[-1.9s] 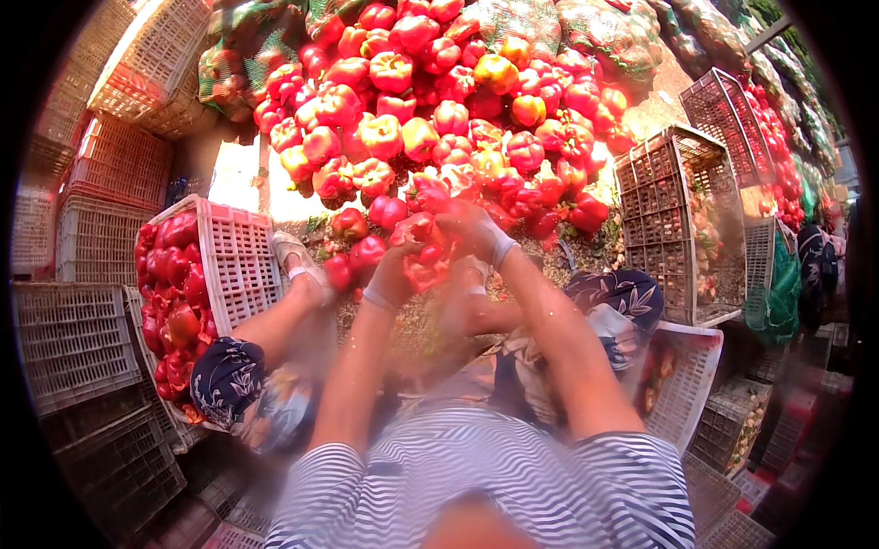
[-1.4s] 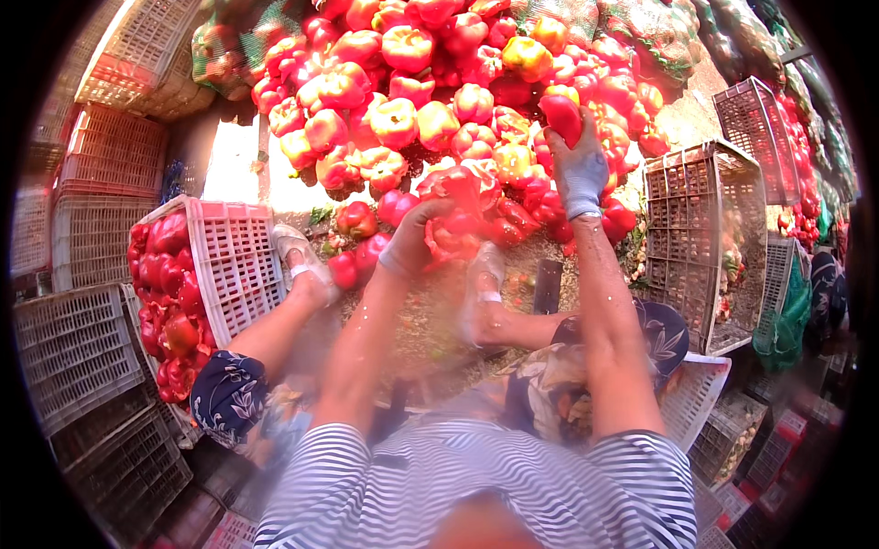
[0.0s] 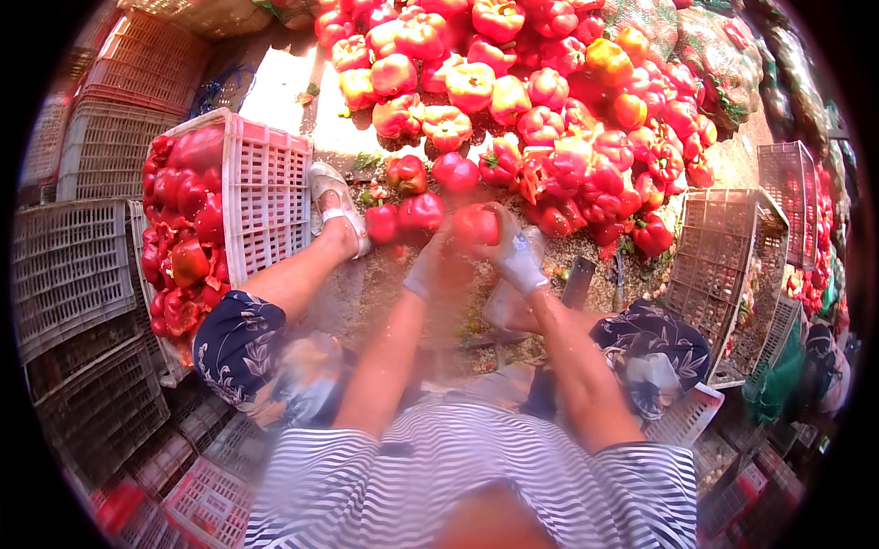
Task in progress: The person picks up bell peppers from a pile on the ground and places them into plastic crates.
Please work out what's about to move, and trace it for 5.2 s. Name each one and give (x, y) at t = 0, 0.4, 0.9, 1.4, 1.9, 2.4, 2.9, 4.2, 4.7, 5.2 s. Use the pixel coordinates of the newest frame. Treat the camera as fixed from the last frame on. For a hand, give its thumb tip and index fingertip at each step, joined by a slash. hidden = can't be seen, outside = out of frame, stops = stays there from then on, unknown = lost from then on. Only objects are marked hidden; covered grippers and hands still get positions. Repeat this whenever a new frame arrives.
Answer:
small red bell pepper: (475, 226) (487, 249) (499, 229) (494, 253) (460, 259) (456, 241) (470, 261) (439, 239) (468, 242) (493, 223)
pale pepper core: hidden hidden hidden hidden hidden hidden (495, 264) (501, 220) stops
left hand: (459, 225)/(472, 218) (471, 229)/(492, 216) (489, 242)/(493, 223) (483, 262)/(486, 243) (465, 273)/(470, 254) (463, 247)/(473, 216) (479, 277)/(477, 237) (459, 241)/(448, 220) (479, 255)/(481, 225) (494, 225)/(488, 205)
right hand: (471, 249)/(489, 206) (470, 269)/(491, 219) (486, 246)/(525, 196) (532, 215)/(537, 194) (585, 159)/(612, 129) (525, 207)/(535, 182) (475, 286)/(478, 261) (487, 242)/(493, 216) (480, 276)/(465, 220) (500, 260)/(510, 227)

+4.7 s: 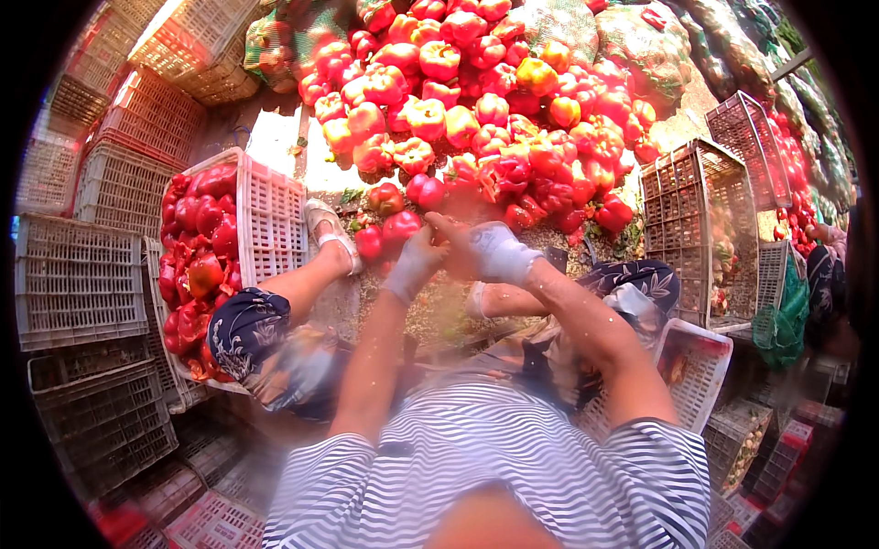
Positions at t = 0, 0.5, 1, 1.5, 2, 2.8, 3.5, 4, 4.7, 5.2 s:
small red bell pepper: (439, 236) (460, 222) (461, 212) (471, 196) hidden hidden hidden hidden hidden hidden
red and yellow-green bell pepper: (386, 199) (386, 199) (386, 199) (386, 199) (391, 194) (445, 176) (478, 220) (477, 229) (443, 227) (432, 215)
pale pepper core: (463, 215) (465, 220) (467, 225) (485, 181) (753, 194) hidden hidden hidden hidden hidden
left hand: (451, 246)/(450, 224) (462, 224)/(455, 211) (460, 219)/(455, 202) (464, 195)/(458, 188) (407, 209)/(379, 182) (439, 193)/(435, 165) (481, 227)/(455, 177) (483, 250)/(466, 187) (438, 213)/(426, 195) (421, 212)/(415, 191)
right hand: (455, 262)/(433, 215) (471, 251)/(474, 220) (473, 235)/(466, 218) (480, 181)/(495, 175) (759, 206)/(756, 200) (643, 186)/(668, 140) (478, 214)/(501, 164) (469, 237)/(471, 184) (478, 166)/(476, 171) (504, 137)/(546, 113)

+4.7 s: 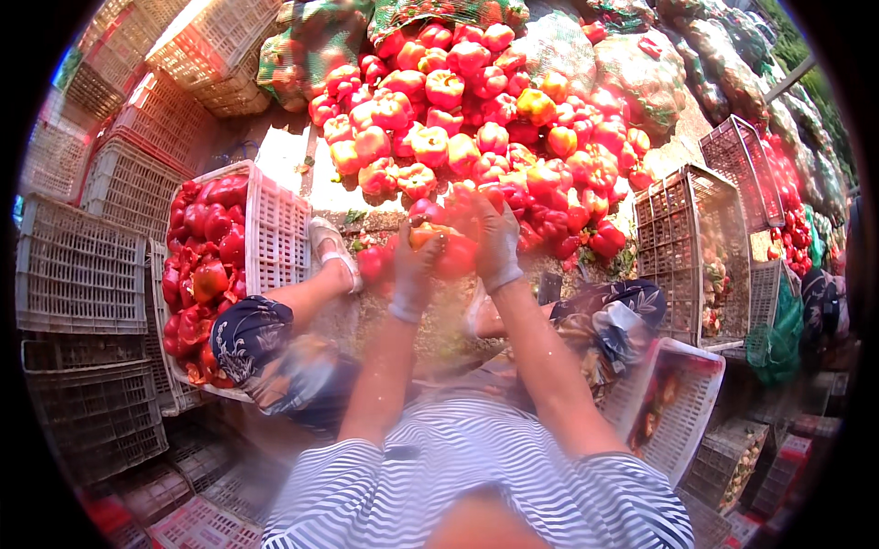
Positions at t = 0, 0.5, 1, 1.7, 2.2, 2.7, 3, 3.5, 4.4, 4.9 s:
red and yellow-green bell pepper: (444, 247) (434, 235) (454, 255) (441, 252) (463, 270) (451, 264) (438, 260) (464, 266) (446, 297) (448, 285)
left hand: (440, 234)/(428, 217) (424, 232)/(418, 212) (460, 259)/(442, 223) (434, 244)/(434, 230) (443, 248)/(460, 240) (445, 249)/(452, 243) (432, 245)/(435, 239) (448, 259)/(452, 249) (449, 285)/(452, 276) (449, 275)/(452, 264)
right hand: (478, 191)/(476, 196) (504, 165)/(543, 143) (457, 270)/(458, 227) (447, 269)/(460, 237) (478, 254)/(474, 237) (453, 274)/(462, 250) (446, 251)/(459, 236) (482, 230)/(467, 211) (464, 271)/(455, 263) (457, 272)/(457, 253)

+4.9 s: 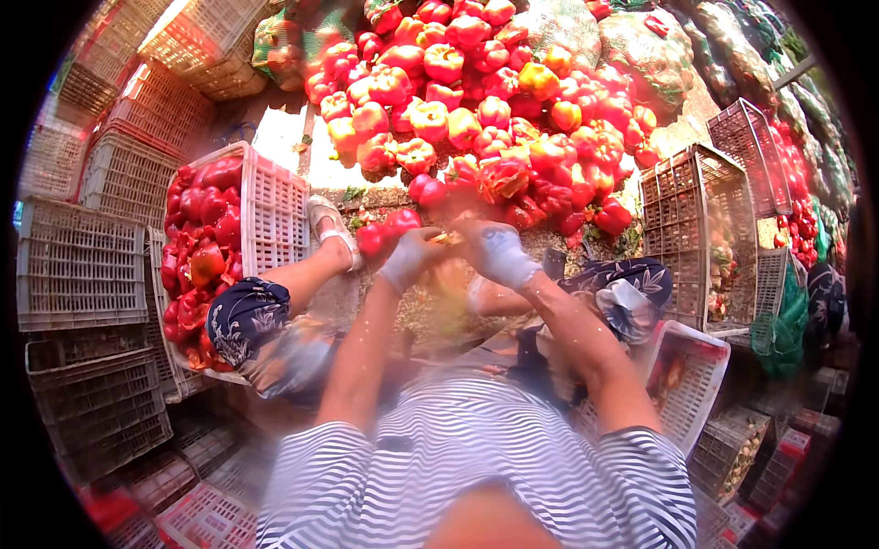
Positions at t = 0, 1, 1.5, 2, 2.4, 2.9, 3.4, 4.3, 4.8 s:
red and yellow-green bell pepper: (448, 261) (453, 243) (453, 239) (154, 262) (197, 278) (176, 320) (303, 157) hidden hidden
left hand: (450, 251)/(453, 240) (456, 248)/(460, 232) (445, 235)/(445, 216) (138, 253)/(130, 248) (217, 284)/(190, 257) (146, 299)/(161, 289) (201, 124)/(267, 88) (174, 296)/(172, 291) (228, 309)/(208, 307)
right hand: (458, 247)/(457, 228) (464, 232)/(458, 212) (498, 211)/(498, 177) (752, 198)/(762, 189) (732, 200)/(747, 203) (706, 197)/(718, 194) (669, 212)/(685, 202) (723, 234)/(735, 225) (388, 141)/(364, 114)

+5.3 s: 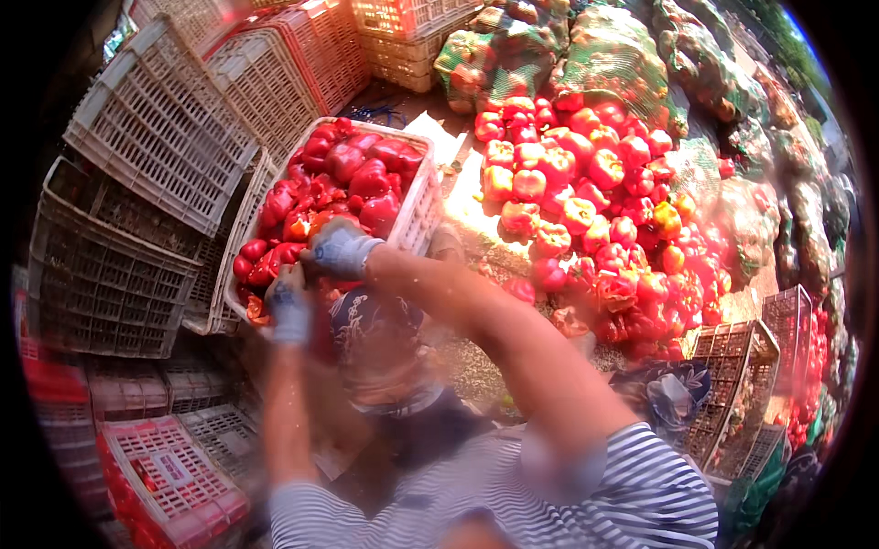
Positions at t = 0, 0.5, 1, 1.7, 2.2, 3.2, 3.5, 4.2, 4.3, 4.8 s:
large red bell pepper: (518, 292) (518, 292) (518, 292) (511, 302) (575, 298) (583, 311) (579, 319) (559, 321) (560, 324) (538, 325)
pale seedy pepper core: hidden hidden hidden hidden hidden hidden hidden hidden (584, 319) (598, 307)
left hand: (309, 274)/(300, 272) (203, 290)/(210, 278) (507, 215)/(513, 207) (503, 309)/(520, 288) (575, 298)/(574, 284) (579, 331)/(577, 285) (570, 340)/(571, 292) (559, 326)/(565, 291) (558, 331)/(564, 295) (539, 330)/(548, 309)
right hand: (318, 266)/(315, 256) (283, 267)/(278, 255) (490, 248)/(496, 188) (709, 471)/(726, 463) (593, 317)/(615, 299) (605, 302)/(591, 290) (601, 308)/(589, 296) (564, 339)/(602, 299) (565, 333)/(603, 301) (589, 311)/(606, 302)

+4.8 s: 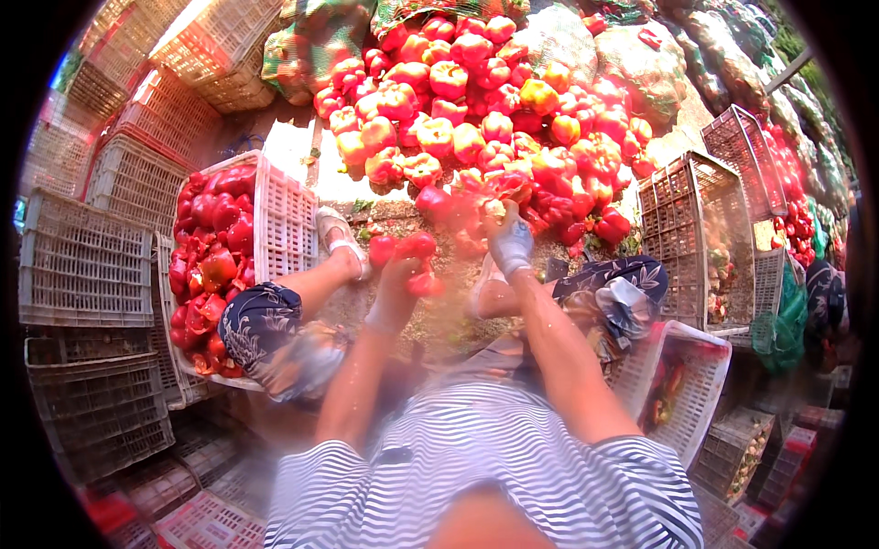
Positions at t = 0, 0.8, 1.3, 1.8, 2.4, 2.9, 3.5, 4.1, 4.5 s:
large red bell pepper: (416, 261) (177, 352) (186, 321) (185, 336) (185, 336) (185, 336) (185, 336) hidden hidden
pale seedy pepper core: (493, 213) (473, 222) (443, 203) (347, 214) (364, 211) (314, 200) (370, 193) (533, 202) hidden
left hand: (419, 265)/(424, 240) (193, 345)/(159, 344) (206, 313)/(184, 311) (229, 289)/(202, 246) (374, 221)/(356, 200) (312, 221)/(307, 207) (111, 252)/(90, 228) (200, 249)/(189, 226) (279, 190)/(280, 167)
right hand: (484, 221)/(500, 204) (480, 232)/(477, 209) (445, 227)/(442, 197) (349, 241)/(337, 197) (373, 227)/(368, 208) (312, 207)/(315, 176) (363, 202)/(367, 183) (524, 214)/(547, 186) (719, 212)/(735, 201)

